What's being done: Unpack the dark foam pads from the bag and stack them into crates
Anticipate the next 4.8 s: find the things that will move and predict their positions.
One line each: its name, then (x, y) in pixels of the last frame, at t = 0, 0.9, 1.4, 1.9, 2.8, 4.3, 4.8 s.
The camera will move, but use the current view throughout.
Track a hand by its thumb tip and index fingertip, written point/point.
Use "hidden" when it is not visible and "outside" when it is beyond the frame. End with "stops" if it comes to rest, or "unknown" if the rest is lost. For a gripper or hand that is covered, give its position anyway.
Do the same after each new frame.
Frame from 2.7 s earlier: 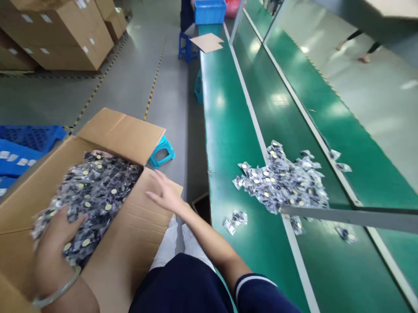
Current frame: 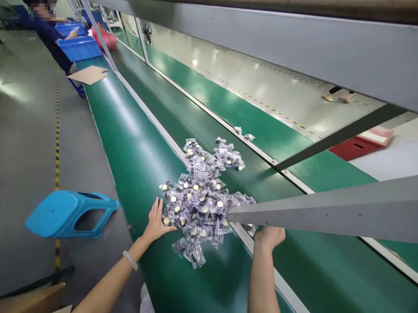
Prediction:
large open cardboard box: (29, 303) (29, 303) (29, 303) (29, 303) hidden outside outside
handful of bagged dark pads: (206, 217) (198, 212) outside hidden hidden hidden hidden
small bunch of bagged dark pads: hidden hidden hidden hidden (232, 235) (246, 228) (238, 194)
left hand: (175, 225)/(162, 197) (193, 211)/(195, 207) unknown

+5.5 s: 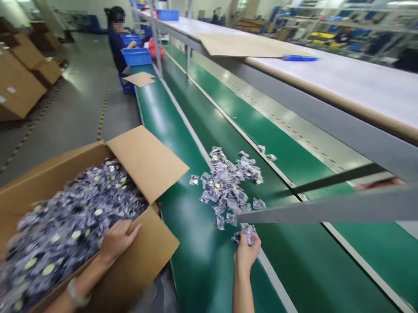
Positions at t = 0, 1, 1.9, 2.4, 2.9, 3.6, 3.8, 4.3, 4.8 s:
large open cardboard box: (82, 226) (53, 182) (75, 164) outside outside outside outside outside outside
flat cardboard sheet: (245, 45) (245, 45) (233, 34) hidden hidden (159, 257) (161, 269) (162, 268) (168, 311)
left hand: (137, 225)/(130, 231) (134, 188)/(129, 191) (134, 189)/(132, 192) (117, 219)/(111, 206) (111, 222)/(109, 211) (112, 222)/(110, 209) (114, 221)/(112, 209) (120, 214)/(117, 203) (121, 212)/(117, 202)
right hand: (243, 226)/(247, 227) (206, 241)/(206, 238) (220, 35)/(214, 31) unknown

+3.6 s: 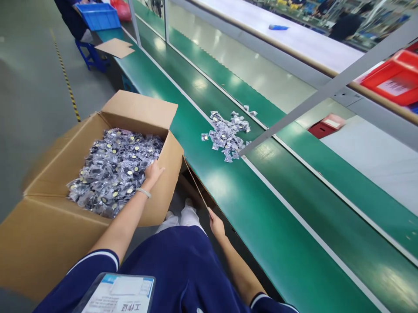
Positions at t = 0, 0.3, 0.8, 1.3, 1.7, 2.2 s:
large open cardboard box: (111, 174) (109, 173) (111, 171) (109, 169) (114, 166) (112, 169)
flat cardboard sheet: (198, 187) (200, 194) (200, 194) (212, 210) (206, 203) hidden
right hand: (212, 216)/(207, 208) (214, 219)/(211, 211) (212, 222)/(211, 216) (215, 225)/(214, 224) (215, 210)/(218, 206) unknown

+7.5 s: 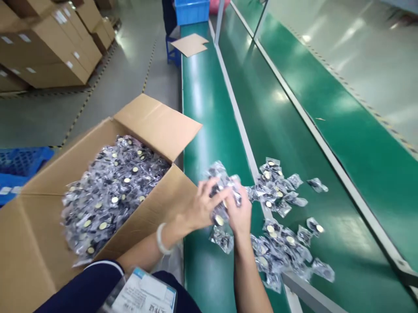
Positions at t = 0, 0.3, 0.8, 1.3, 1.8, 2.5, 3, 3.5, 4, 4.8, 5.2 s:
handful of bagged dark pads: (223, 190) (101, 167) hidden hidden hidden hidden hidden hidden hidden hidden hidden
handful of bagged dark pads: (278, 248) (278, 248) (278, 248) (261, 250) (240, 244) (111, 170) hidden hidden hidden hidden hidden
handful of bagged dark pads: (276, 187) (276, 187) (276, 187) (276, 187) (276, 187) (276, 187) (276, 187) (276, 187) (276, 187) (264, 219) (253, 225)
left hand: (222, 209)/(229, 189) (120, 186)/(96, 160) (205, 226)/(210, 195) (229, 249)/(239, 221) (232, 258)/(242, 233) (115, 184)/(86, 161) (222, 215)/(222, 197) (234, 202)/(234, 186) (254, 182)/(251, 168) (272, 217)/(277, 205) (238, 219)/(242, 189)
right hand: (225, 190)/(225, 179) (103, 173)/(119, 150) (279, 225)/(299, 234) (271, 224)/(279, 227) (245, 231)/(236, 231) (125, 181)/(140, 162) (247, 260)/(258, 260) (304, 222)/(311, 222) (314, 204)/(309, 204) (276, 215)/(269, 213) (276, 229)/(276, 220)

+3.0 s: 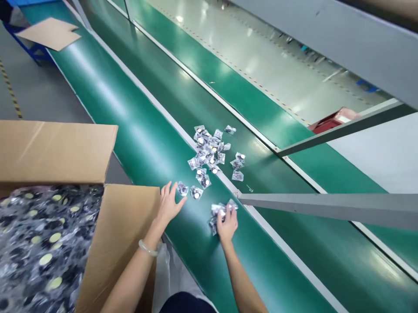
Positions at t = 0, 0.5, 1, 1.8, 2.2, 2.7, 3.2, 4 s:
handful of bagged dark pads: (209, 150) (209, 150) (209, 150) (213, 175) (210, 184) (217, 181) (10, 263) hidden
left hand: (183, 195)/(176, 181) (190, 177)/(183, 165) (194, 152)/(187, 143) (216, 169)/(216, 159) (198, 188)/(189, 163) (217, 180)/(216, 171) outside (199, 222)/(187, 190)
right hand: (219, 211)/(225, 204) (235, 159)/(238, 156) (232, 144)/(231, 146) (218, 166)/(214, 168) (223, 175)/(221, 169) (223, 179)/(216, 178) outside (204, 178)/(204, 173)

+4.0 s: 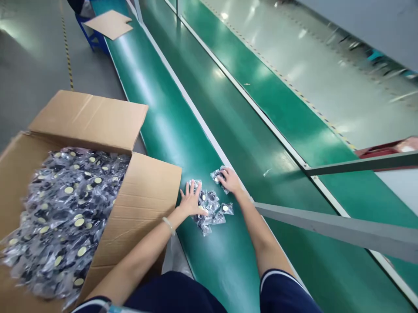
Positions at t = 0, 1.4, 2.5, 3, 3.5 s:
large open cardboard box: (75, 204) (75, 204) hidden (54, 227) (50, 234)
handful of bagged dark pads: (209, 204) (7, 224) hidden hidden hidden
small bunch of bagged dark pads: hidden (195, 224) hidden hidden (208, 237)
left hand: (205, 215)/(200, 182) (28, 228)/outside unknown
right hand: (218, 176)/(219, 171) (107, 172)/(108, 163) unknown

